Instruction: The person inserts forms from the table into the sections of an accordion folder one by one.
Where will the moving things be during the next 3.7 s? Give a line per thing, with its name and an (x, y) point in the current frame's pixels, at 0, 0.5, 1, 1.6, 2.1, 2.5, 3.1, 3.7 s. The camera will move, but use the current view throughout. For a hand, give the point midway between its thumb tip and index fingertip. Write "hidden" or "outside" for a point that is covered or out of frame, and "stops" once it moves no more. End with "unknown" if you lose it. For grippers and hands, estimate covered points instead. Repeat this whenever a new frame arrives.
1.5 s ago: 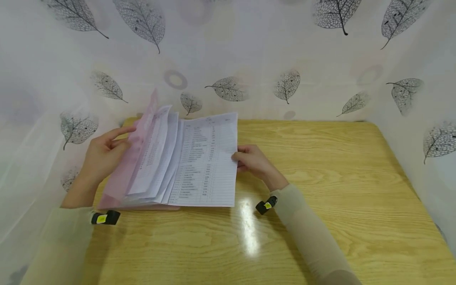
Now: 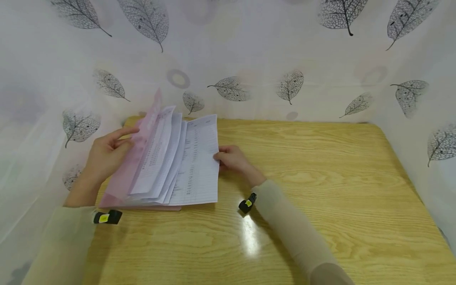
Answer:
white printed form: (189, 161) (182, 163) (179, 164) (179, 165) (177, 165) hidden hidden hidden
left hand: (132, 135) (133, 135) (135, 135) (135, 135) (134, 135) (134, 135) (133, 135) (141, 139)
right hand: (212, 154) (199, 159) (190, 161) (194, 160) (188, 160) (183, 159) (182, 159) (187, 158)

